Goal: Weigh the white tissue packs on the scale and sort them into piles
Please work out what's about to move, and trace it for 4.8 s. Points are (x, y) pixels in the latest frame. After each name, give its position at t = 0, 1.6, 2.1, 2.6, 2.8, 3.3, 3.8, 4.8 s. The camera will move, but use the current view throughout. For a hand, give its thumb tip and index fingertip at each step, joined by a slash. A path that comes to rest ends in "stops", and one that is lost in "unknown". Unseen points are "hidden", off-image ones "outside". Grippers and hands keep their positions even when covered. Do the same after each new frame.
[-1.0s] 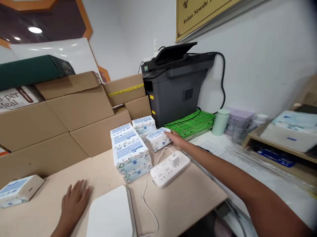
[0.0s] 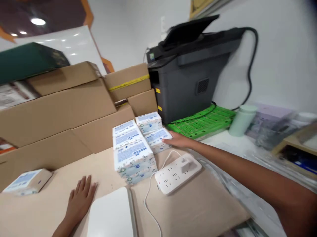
white Manhua tissue pack: (159, 140) (156, 152) (156, 152) (156, 152) (156, 152) hidden hidden hidden
white Manhua tissue pack: (28, 182) hidden outside (113, 218) (115, 220) (111, 220) (110, 220) (116, 220)

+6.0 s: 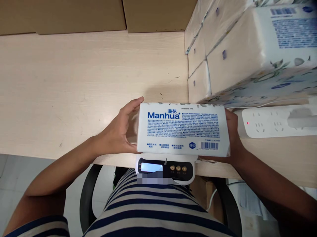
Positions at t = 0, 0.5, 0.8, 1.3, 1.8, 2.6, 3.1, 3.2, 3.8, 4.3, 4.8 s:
left hand: (147, 153)/(142, 99) (147, 157)/(143, 100) (148, 158)/(144, 99) (147, 156)/(138, 99) (147, 155)/(139, 101) (147, 153)/(136, 99) (145, 160)/(132, 96) (145, 159)/(133, 96) (145, 158)/(134, 94) (145, 166)/(134, 100) (146, 162)/(134, 96)
right hand: (189, 164)/(216, 106) (187, 162)/(213, 108) (188, 163)/(215, 109) (188, 164)/(222, 107) (187, 164)/(238, 103) (186, 165)/(235, 103) (187, 161)/(235, 102) (188, 161)/(234, 101) (191, 165)/(238, 101) (193, 165)/(237, 101) (196, 165)/(244, 100)

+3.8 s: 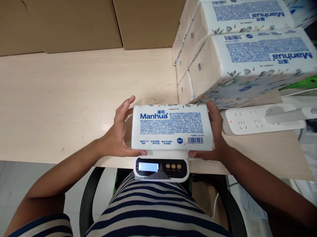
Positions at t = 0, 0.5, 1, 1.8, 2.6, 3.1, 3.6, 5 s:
white Manhua tissue pack: (172, 127) (172, 127) (172, 127) (172, 127) (219, 151) outside outside outside
left hand: (142, 157)/(130, 100) (142, 164)/(129, 105) (143, 161)/(130, 102) (140, 163)/(126, 99) (126, 143)/(89, 85) (97, 69)/(91, 62) (100, 73)/(94, 65) (103, 75)/(94, 62)
right hand: (183, 161)/(213, 102) (185, 161)/(212, 103) (187, 161)/(218, 102) (186, 162)/(223, 104) (223, 167)/outside outside (313, 30)/outside outside

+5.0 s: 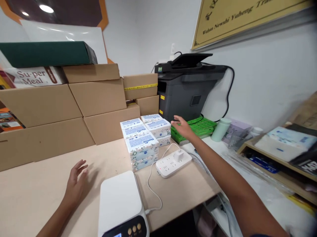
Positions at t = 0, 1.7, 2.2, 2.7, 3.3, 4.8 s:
white Manhua tissue pack: (143, 145) (143, 145) (123, 190) (123, 190) (123, 190) (33, 181)
right hand: (169, 121)/(171, 117) (140, 211)/(144, 170) (136, 218)/(143, 172) (142, 215)/(149, 172) (146, 217)/(150, 179) (41, 187)/(43, 178)

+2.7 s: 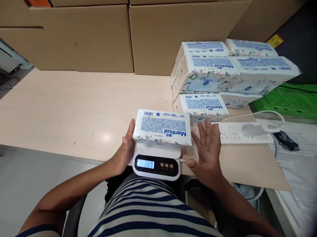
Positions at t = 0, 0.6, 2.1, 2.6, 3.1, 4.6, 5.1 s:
white Manhua tissue pack: (163, 128) (163, 128) (70, 84) (72, 83) (75, 84) (85, 69) (85, 69)
white Manhua tissue pack: (202, 107) (202, 107) (202, 107) (202, 107) (202, 107) (192, 103) (177, 117)
left hand: (123, 136)/(133, 117) (112, 139)/(127, 118) (50, 91)/(56, 88) (56, 93)/(63, 91) (62, 95)/(63, 93) unknown
right hand: (185, 160)/(216, 125) (185, 161)/(209, 133) (80, 93)/(79, 85) (78, 90)/(78, 82) (79, 91)/(76, 82) (202, 89)/(212, 88) (192, 117)/(193, 101)

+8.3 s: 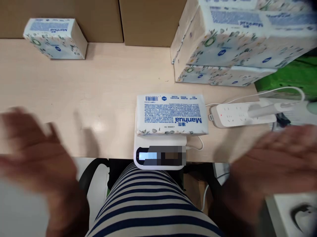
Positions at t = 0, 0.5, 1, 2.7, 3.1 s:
white Manhua tissue pack: (171, 115) (141, 110) (63, 74) outside outside

